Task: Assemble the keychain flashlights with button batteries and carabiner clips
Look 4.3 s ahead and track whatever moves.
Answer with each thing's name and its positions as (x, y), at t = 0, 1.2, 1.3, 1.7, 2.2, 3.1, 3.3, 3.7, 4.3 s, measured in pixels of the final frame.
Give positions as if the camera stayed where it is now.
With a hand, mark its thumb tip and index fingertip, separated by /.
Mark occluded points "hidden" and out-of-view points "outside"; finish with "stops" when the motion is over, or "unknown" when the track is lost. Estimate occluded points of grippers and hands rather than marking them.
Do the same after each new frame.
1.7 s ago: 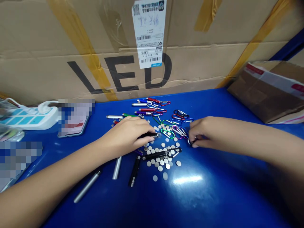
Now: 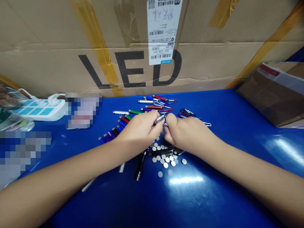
black flashlight: (158, 120) (150, 117) (150, 114) (150, 112) (149, 113) hidden hidden hidden hidden
black carabiner clip: (165, 126) (165, 119) (164, 117) (163, 115) (163, 115) hidden hidden hidden hidden
green flashlight: (135, 112) hidden hidden hidden (135, 114) (152, 123) (151, 121) (155, 124) (159, 126)
left hand: (161, 120)/(153, 128) (153, 119)/(153, 116) (150, 116)/(153, 114) (145, 112)/(151, 108) (135, 114)/(137, 112) (152, 124)/(155, 122) (153, 124)/(156, 122) (155, 126)/(158, 124) (157, 127)/(160, 124)
right hand: (167, 126)/(170, 125) (170, 121)/(172, 124) (169, 118)/(172, 123) (172, 112)/(174, 118) (170, 116)/(172, 119) (161, 135)/(159, 134) (163, 131)/(162, 132) (166, 126)/(164, 129) (167, 126)/(168, 126)

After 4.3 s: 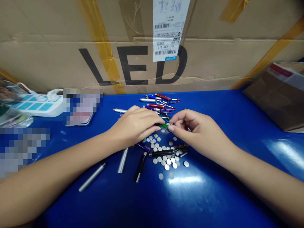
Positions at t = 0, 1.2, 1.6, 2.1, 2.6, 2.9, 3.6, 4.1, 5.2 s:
green flashlight: (162, 126) (158, 121) (159, 125) (160, 123) (157, 115) (157, 117) (160, 122) (160, 121) (149, 105)
left hand: (159, 127)/(162, 124) (155, 123)/(157, 120) (157, 126)/(160, 123) (157, 125)/(161, 121) (155, 118)/(158, 114) (155, 119)/(158, 115) (157, 125)/(162, 121) (156, 123)/(162, 119) (147, 108)/(151, 102)
right hand: (170, 127)/(171, 126) (162, 137)/(160, 139) (167, 127)/(168, 129) (174, 130)/(165, 128) (161, 136)/(158, 137) (161, 136)/(159, 137) (167, 125)/(170, 126) (170, 120)/(171, 123) (157, 117)/(155, 120)

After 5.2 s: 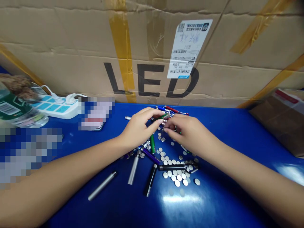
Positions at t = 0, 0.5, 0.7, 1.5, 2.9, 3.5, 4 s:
green flashlight: (162, 117) (167, 132) (168, 134) (167, 141) (173, 144) (168, 143) (169, 143)
silver flashlight end cap: (165, 123) (183, 133) (183, 133) (183, 144) (189, 147) (184, 147) (184, 146)
left hand: (161, 120)/(164, 115) (169, 135)/(174, 131) (168, 135)/(174, 132) (181, 140)/(184, 147) (183, 149)/(189, 146) (184, 148)/(185, 153) (182, 147)/(184, 150)
right hand: (168, 129)/(167, 132) (185, 135)/(185, 134) (185, 136)/(185, 135) (191, 147)/(187, 151) (191, 149)/(199, 161) (189, 146)/(195, 154) (189, 147)/(192, 156)

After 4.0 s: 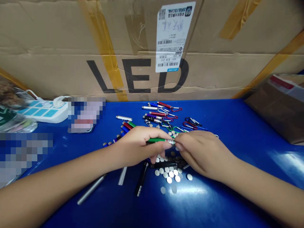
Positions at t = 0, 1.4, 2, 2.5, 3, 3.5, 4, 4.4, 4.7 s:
green flashlight: (159, 141) (158, 138) (164, 127) (166, 124) (166, 124) (161, 125) (161, 127) stops
green flashlight: (132, 124) (132, 124) (135, 126) (137, 129) (137, 125) hidden hidden hidden hidden
green carabiner clip: hidden (178, 142) (180, 130) hidden hidden hidden hidden hidden hidden
silver flashlight end cap: (173, 142) (173, 140) (175, 129) hidden hidden hidden hidden hidden hidden
left hand: (170, 144)/(173, 147) (172, 140)/(170, 146) (153, 124)/(154, 123) (135, 125)/(136, 125) (135, 124)/(137, 124) (156, 132)/(161, 119) (157, 131)/(160, 126) stops
right hand: (177, 144)/(181, 152) (175, 147)/(180, 145) (179, 131)/(184, 138) (181, 124)/(185, 128) (173, 129)/(173, 124) (174, 127)/(171, 123) (171, 131)/(169, 126) stops

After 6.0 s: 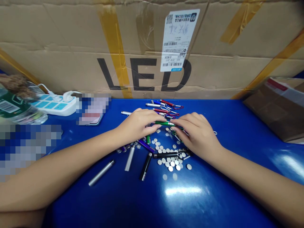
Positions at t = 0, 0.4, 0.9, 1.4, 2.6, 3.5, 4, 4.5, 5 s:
green flashlight: (164, 123) (164, 123) (164, 123) (169, 118) stops
green flashlight: hidden hidden hidden (143, 120) (162, 126) (161, 126) (162, 126) (163, 128) (158, 120)
left hand: (160, 126)/(165, 121) (160, 126)/(165, 123) (159, 125)/(165, 122) (142, 118)/(144, 116) (165, 131)/(167, 126) (164, 130)/(166, 125) (164, 129)/(167, 125) (164, 131)/(167, 127) (159, 123)/(161, 118)
right hand: (174, 128)/(170, 122) (174, 128)/(170, 123) (173, 127)/(170, 123) (177, 120)/(175, 118) (174, 129)/(170, 125) (175, 131)/(172, 129) (176, 132)/(172, 130) (174, 132)/(171, 131) (165, 132)/(165, 130)

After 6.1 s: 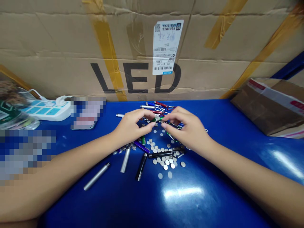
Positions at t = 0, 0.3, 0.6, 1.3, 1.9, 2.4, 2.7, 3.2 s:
green flashlight: (152, 120) (153, 125) (155, 126) (155, 125) stops
left hand: (153, 123)/(154, 118) (155, 127)/(158, 122) (155, 129)/(158, 124) (155, 127)/(158, 124) stops
right hand: (163, 124)/(162, 123) (165, 125)/(164, 122) (163, 127)/(161, 124) (164, 131)/(160, 127) (166, 129)/(163, 127) (163, 133)/(161, 133) stops

